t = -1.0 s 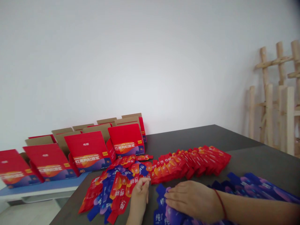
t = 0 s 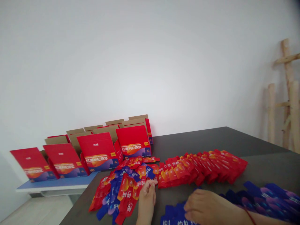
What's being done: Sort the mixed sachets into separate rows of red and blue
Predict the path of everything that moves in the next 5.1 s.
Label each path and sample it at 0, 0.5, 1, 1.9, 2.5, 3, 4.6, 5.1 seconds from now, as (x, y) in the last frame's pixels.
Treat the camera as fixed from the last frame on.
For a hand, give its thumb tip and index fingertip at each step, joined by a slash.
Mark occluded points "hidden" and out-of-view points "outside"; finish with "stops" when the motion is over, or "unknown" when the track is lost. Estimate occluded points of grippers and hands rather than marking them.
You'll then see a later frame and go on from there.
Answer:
blue sachet: (150, 172) hidden hidden (151, 168) (166, 190) (166, 189) (206, 206) (207, 213)
left hand: (155, 181)/(157, 184) (158, 182)/(158, 188) (158, 183)/(159, 188) (152, 180)/(157, 187) (170, 198)/(173, 205) (175, 205)/(174, 212) (152, 181)/(157, 202) (151, 181)/(156, 200)

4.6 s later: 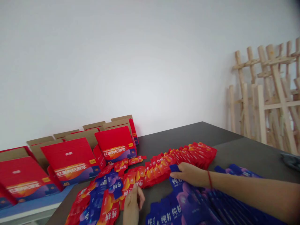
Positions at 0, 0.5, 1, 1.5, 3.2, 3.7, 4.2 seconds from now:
blue sachet: (185, 196) (185, 203) hidden hidden hidden hidden hidden
blue sachet: (114, 183) (114, 183) (114, 183) (108, 180) (144, 187) (162, 195) (181, 204)
left hand: (136, 184)/(142, 204) (135, 184)/(141, 202) (138, 184)/(145, 203) (142, 185)/(144, 203) (152, 192)/(152, 211) (151, 192)/(150, 210) (149, 188)/(147, 206)
right hand: (170, 176)/(179, 181) (186, 205)/(174, 187) (142, 186)/(140, 186) (110, 192)/(112, 185) (138, 170)/(146, 177) unknown

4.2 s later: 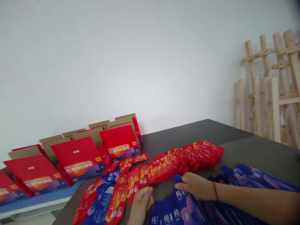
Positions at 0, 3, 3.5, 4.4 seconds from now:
red sachet: (133, 184) (133, 184) (133, 184) (141, 183)
left hand: (153, 187)/(151, 204) (152, 201)/(157, 191) (152, 200)/(157, 189) (145, 181)/(147, 184)
right hand: (177, 187)/(186, 196) (136, 183)/(130, 173) (139, 176)/(135, 165) (149, 189)/(146, 184)

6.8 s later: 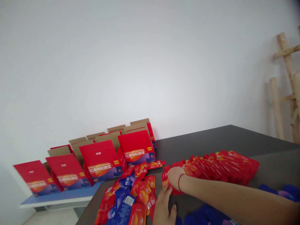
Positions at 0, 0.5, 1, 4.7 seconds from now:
red sachet: (142, 191) (143, 190) (144, 190) (175, 177)
left hand: (171, 211)/(170, 188) (172, 209)/(171, 197) (173, 210)/(173, 193) (164, 191)/(169, 207)

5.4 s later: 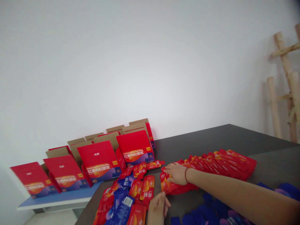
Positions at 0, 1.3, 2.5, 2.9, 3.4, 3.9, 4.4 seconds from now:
red sachet: (148, 189) (148, 194) (149, 188) (148, 193) (158, 196) (163, 208) (164, 209)
left hand: (163, 192)/(169, 207) (165, 192)/(171, 209) (166, 192)/(172, 206) (154, 186)/(163, 188) (159, 189)/(161, 191) (156, 188)/(160, 189) (158, 188)/(160, 189)
right hand: (167, 181)/(163, 172) (149, 186)/(146, 186) (153, 184)/(153, 184) (158, 194)/(157, 190) (162, 194)/(161, 193) (164, 215)/(160, 208) (163, 216)/(161, 214)

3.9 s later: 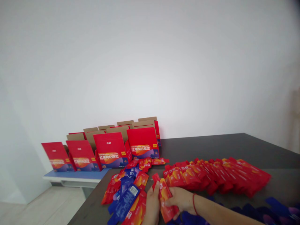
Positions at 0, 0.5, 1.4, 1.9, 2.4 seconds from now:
red sachet: (165, 199) (166, 200) (164, 196) (182, 173) (183, 175)
left hand: (160, 181)/(163, 183) (161, 182)/(163, 183) (159, 180)/(162, 182) (157, 180)/(163, 180) (165, 184)/(169, 183)
right hand: (165, 206)/(161, 200) (163, 207)/(162, 205) (166, 210)/(163, 208) (177, 173)/(179, 175) (182, 177)/(184, 174)

